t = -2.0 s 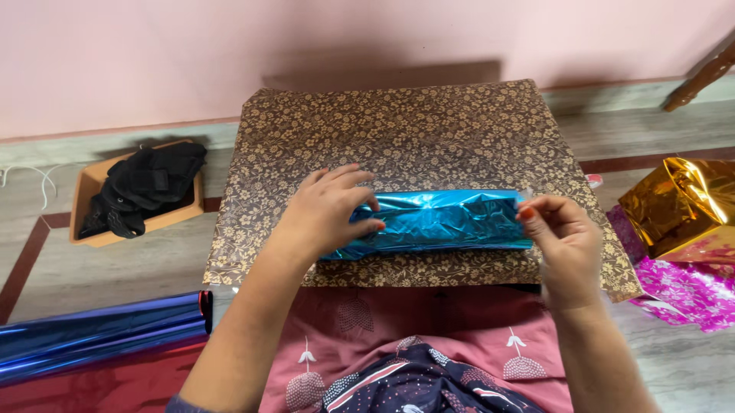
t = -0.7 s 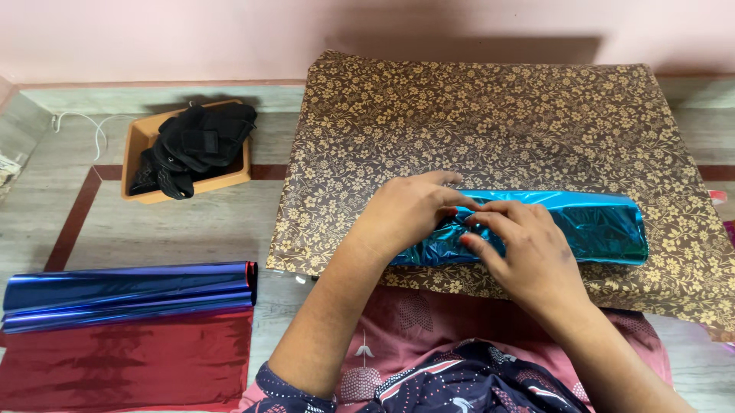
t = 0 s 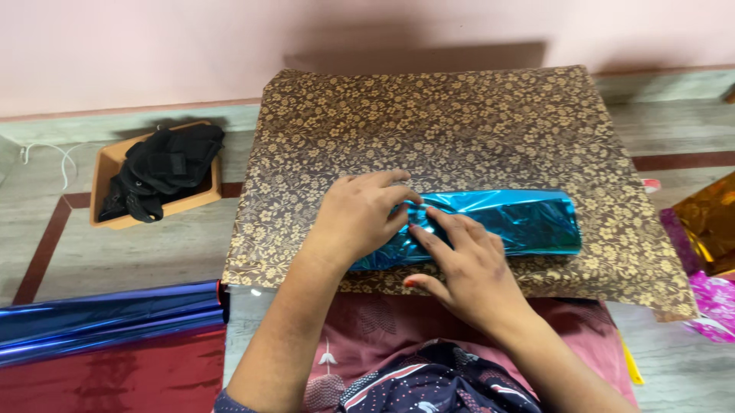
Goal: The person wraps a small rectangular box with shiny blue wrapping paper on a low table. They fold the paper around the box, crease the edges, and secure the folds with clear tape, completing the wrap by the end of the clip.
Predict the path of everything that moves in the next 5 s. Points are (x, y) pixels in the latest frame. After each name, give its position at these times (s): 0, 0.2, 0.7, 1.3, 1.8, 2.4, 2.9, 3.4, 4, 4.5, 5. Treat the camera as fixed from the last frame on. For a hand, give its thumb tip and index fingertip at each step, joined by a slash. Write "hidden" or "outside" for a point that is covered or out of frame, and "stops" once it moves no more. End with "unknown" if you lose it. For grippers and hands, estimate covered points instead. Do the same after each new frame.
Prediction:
box wrapped in shiny blue paper: (465, 228) (467, 228) (464, 237) (468, 274) (499, 267) (564, 296) (574, 344) (552, 333) (530, 334) (527, 327) (518, 339)
left hand: (406, 212)/(415, 201) (412, 223)/(422, 205) (412, 207)/(410, 162) (448, 277)/(439, 236) (494, 263)/(451, 183) (544, 348)/(469, 290) (540, 389)/(514, 344) (543, 379)/(515, 325) (536, 350)/(515, 323) (527, 330)/(510, 311) (503, 292)/(510, 276)
right hand: (409, 280)/(417, 225) (416, 278)/(421, 229) (519, 271)/(523, 266) (505, 294)/(504, 262) (518, 321)/(541, 253) (577, 329)/(697, 285) (553, 360)/(659, 335) (561, 362)/(599, 314) (542, 356)/(560, 310) (577, 315)/(584, 292) (581, 304)/(556, 287)

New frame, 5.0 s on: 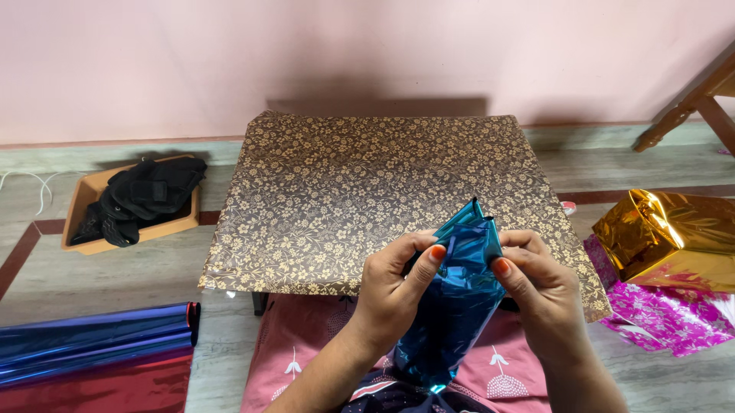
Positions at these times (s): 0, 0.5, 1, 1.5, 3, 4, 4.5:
left hand: (439, 253)/(447, 247) (441, 251)/(425, 209) (468, 281)/(449, 219) (457, 274)/(456, 248) (464, 283)/(462, 256) (466, 256)/(464, 233) (466, 296)/(477, 240)
right hand: (499, 268)/(483, 260) (498, 263)/(489, 243) (501, 260)/(509, 225) (496, 268)/(499, 238) (491, 274)/(498, 261) (490, 293)/(499, 241) (505, 286)/(512, 253)

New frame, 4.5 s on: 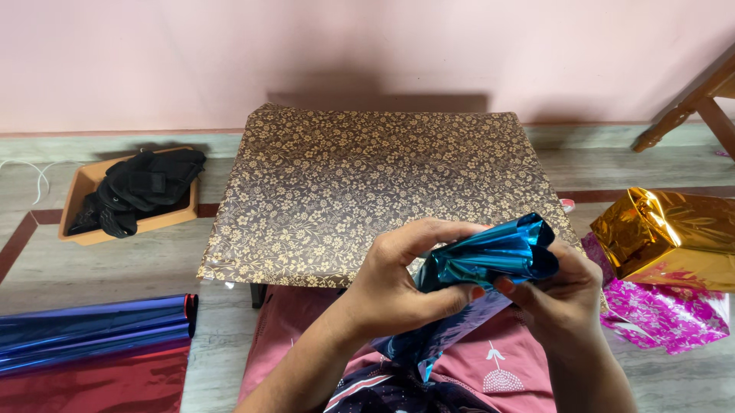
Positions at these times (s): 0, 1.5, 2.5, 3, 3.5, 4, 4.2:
box wrapped in shiny blue paper: (465, 293) (451, 309) (463, 299) (465, 303) (469, 287) (497, 285) (513, 283)
left hand: (467, 292)/(479, 237) (444, 259)/(449, 208) (462, 278)/(466, 243) (473, 275)/(464, 242) (465, 267)/(457, 245) (505, 260)/(485, 234) (511, 251)/(496, 236)
right hand: (505, 284)/(512, 250) (499, 264)/(490, 253) (513, 260)/(534, 218) (494, 265)/(546, 219) (502, 252)/(546, 219) (521, 255)/(566, 229) (534, 251)/(579, 226)

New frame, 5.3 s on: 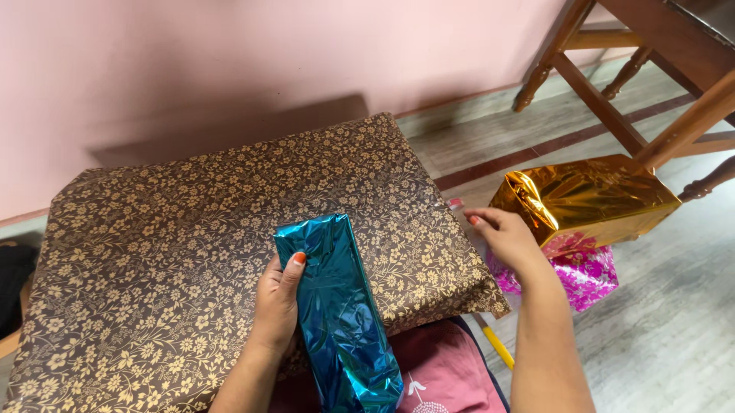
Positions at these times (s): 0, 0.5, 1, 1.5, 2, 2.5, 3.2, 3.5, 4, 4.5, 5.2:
box wrapped in shiny blue paper: (338, 312) (338, 315) (336, 318) (335, 319) (334, 316) (334, 318) (335, 321) (334, 321) (319, 321) (317, 312) (309, 308)
left hand: (298, 258)/(311, 249) (301, 258)/(315, 248) (300, 259)/(313, 250) (297, 260)/(311, 248) (297, 259)/(310, 246) (299, 259)/(312, 246) (299, 261)/(314, 247) (294, 261)/(307, 250) (282, 264)/(297, 259) (286, 255)/(296, 247) (280, 251)/(289, 245)
right hand: (471, 221)/(465, 211) (472, 247)/(471, 241) (452, 249)/(461, 243) (455, 243)/(461, 238) (450, 246)/(461, 241) (446, 247)/(463, 241) (485, 232)/(480, 229) (481, 249)/(462, 246) (482, 249)/(480, 231) (492, 261)/(488, 245) (484, 281)/(474, 281)

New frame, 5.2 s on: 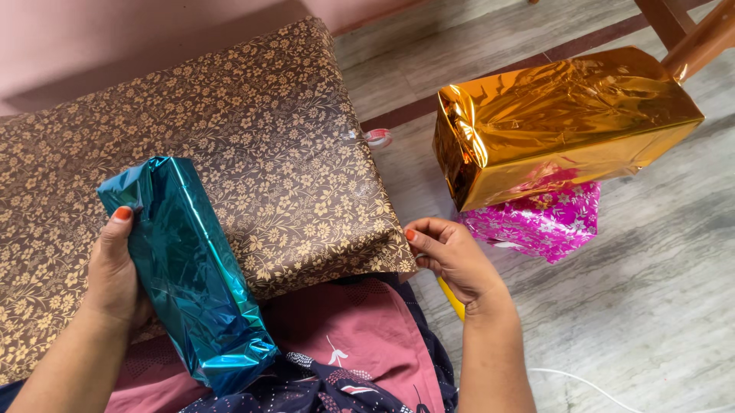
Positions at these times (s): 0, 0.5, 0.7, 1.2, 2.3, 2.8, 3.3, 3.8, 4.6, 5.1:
box wrapped in shiny blue paper: (186, 271) (189, 275) (188, 278) (197, 278) (202, 283) (211, 286) (225, 287) (201, 301) (189, 309) (194, 308)
piece of clear tape: hidden hidden hidden hidden (386, 238) (370, 249) (199, 249) (190, 228) (171, 232) (149, 230)
left hand: (123, 213)/(163, 202) (119, 216)/(164, 206) (119, 218)/(162, 207) (124, 219)/(169, 207) (142, 218)/(172, 212) (150, 220)/(180, 213) (167, 222)/(188, 213) (159, 237)/(168, 226) (158, 248)/(161, 234) (162, 246)/(166, 238)
right hand: (411, 235)/(404, 235) (420, 224)/(418, 223) (419, 228)/(417, 228) (403, 255)/(407, 249) (393, 253)/(397, 249) (390, 260)/(390, 260) (206, 248)/(210, 253) (206, 231)/(220, 230) (167, 226)/(198, 221) (152, 228)/(169, 222)

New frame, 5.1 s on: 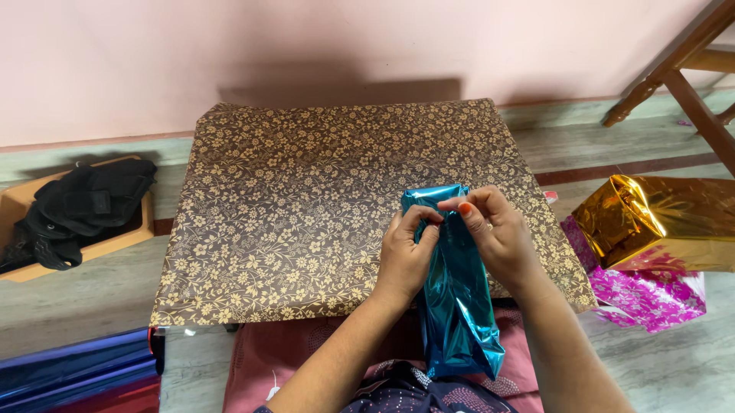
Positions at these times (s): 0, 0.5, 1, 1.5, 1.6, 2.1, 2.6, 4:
piece of clear tape: (444, 209) (441, 218) (438, 226) (448, 218) (447, 217) (441, 222) (443, 222) (453, 223)
left hand: (436, 225)/(436, 219) (433, 221)/(422, 201) (426, 218)/(423, 209) (430, 219)/(430, 211) (430, 219)/(430, 211) (432, 220)/(434, 201) (430, 224)/(443, 213) (430, 224)/(444, 216)
right hand: (463, 207)/(458, 207) (447, 229)/(448, 223) (461, 226)/(455, 228) (462, 218)/(465, 219) (459, 219)/(464, 219) (446, 223)/(459, 228) (446, 229)/(457, 227) (465, 221)/(463, 225)

